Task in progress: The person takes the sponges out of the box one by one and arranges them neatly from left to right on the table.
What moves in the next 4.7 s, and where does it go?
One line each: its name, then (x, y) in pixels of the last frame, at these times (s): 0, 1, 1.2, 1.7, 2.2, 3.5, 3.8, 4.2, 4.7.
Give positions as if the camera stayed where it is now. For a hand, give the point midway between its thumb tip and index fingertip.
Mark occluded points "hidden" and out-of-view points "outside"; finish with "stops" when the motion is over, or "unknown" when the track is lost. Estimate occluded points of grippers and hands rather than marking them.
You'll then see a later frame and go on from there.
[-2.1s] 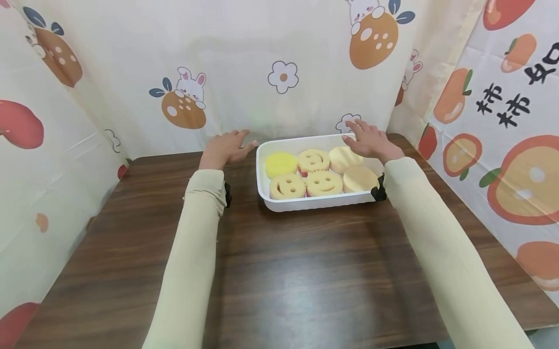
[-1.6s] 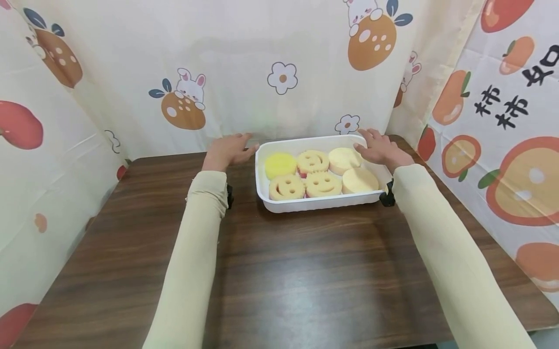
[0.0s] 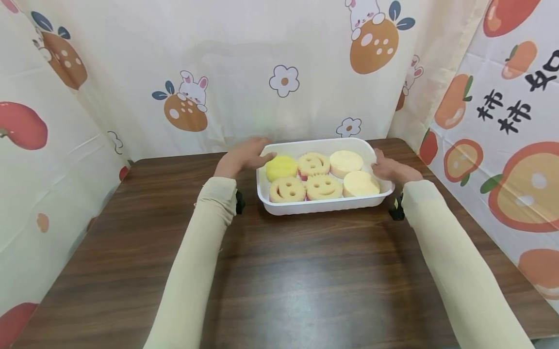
left hand: (274, 148) (278, 151) (280, 150) (284, 152) (286, 155) (287, 162) stops

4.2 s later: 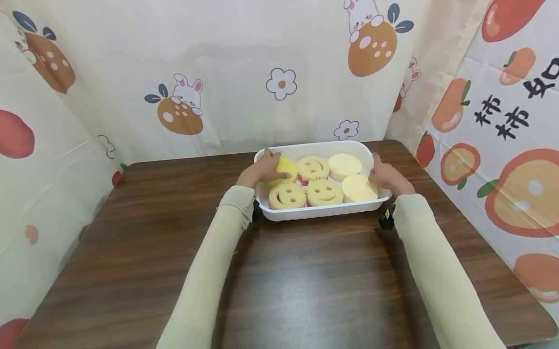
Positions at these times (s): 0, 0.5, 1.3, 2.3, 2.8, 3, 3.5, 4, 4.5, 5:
bright yellow smiley sponge: (283, 170) (284, 169) (283, 167) (283, 163) (285, 163) (285, 158) (277, 149) (265, 144) (261, 145) (252, 148)
left hand: (285, 163) (286, 163) (285, 157) (284, 154) (284, 153) (283, 148) (272, 139) (258, 134) (253, 134) (245, 136)

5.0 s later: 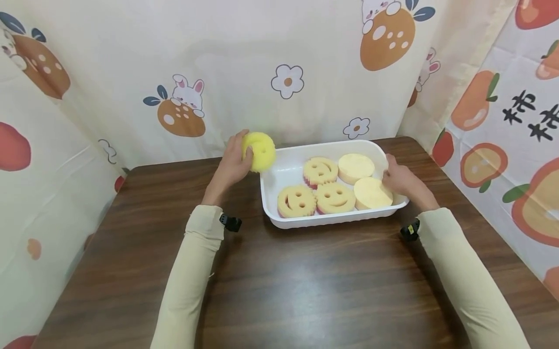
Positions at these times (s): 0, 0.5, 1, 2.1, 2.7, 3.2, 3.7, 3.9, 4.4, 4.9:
bright yellow smiley sponge: (258, 152) (248, 150) (236, 155) (216, 171) (203, 175) (193, 176) (179, 182) (176, 185) (170, 189) (168, 190)
left hand: (249, 139) (238, 138) (224, 143) (202, 159) (190, 163) (178, 165) (162, 171) (158, 173) (151, 178) (148, 181)

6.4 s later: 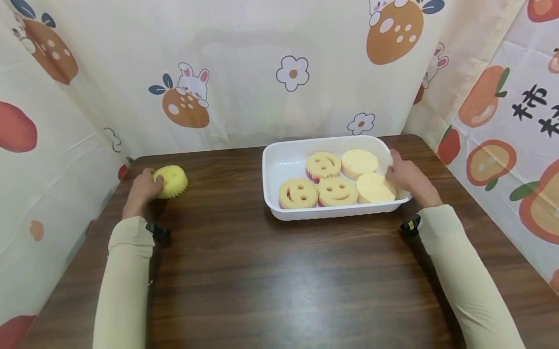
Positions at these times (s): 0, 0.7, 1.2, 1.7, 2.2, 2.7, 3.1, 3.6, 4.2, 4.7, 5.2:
left hand: (152, 173) (155, 163) (161, 158) (176, 152) (189, 148) (205, 142) (214, 138) (225, 134) (239, 131) (249, 130) (259, 127)

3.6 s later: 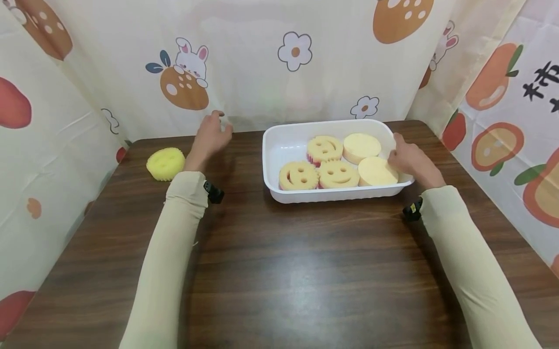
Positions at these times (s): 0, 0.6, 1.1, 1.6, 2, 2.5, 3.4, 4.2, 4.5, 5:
left hand: (224, 116) (239, 113) (249, 112) (260, 109) (266, 113) (277, 120) (290, 123) (298, 120) (299, 117) (304, 119)

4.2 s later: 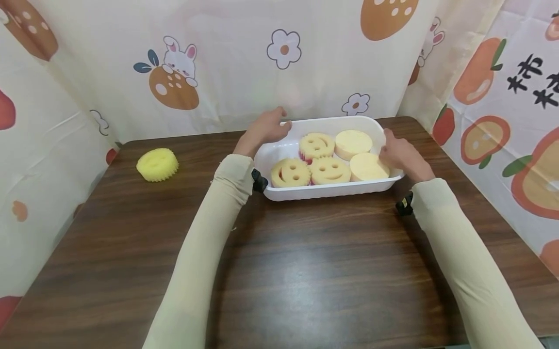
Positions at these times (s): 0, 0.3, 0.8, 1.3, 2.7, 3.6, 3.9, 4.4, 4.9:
left hand: (288, 118) (289, 115) (294, 116) (294, 115) (305, 122) (308, 128) (309, 130) (310, 134) (311, 137)

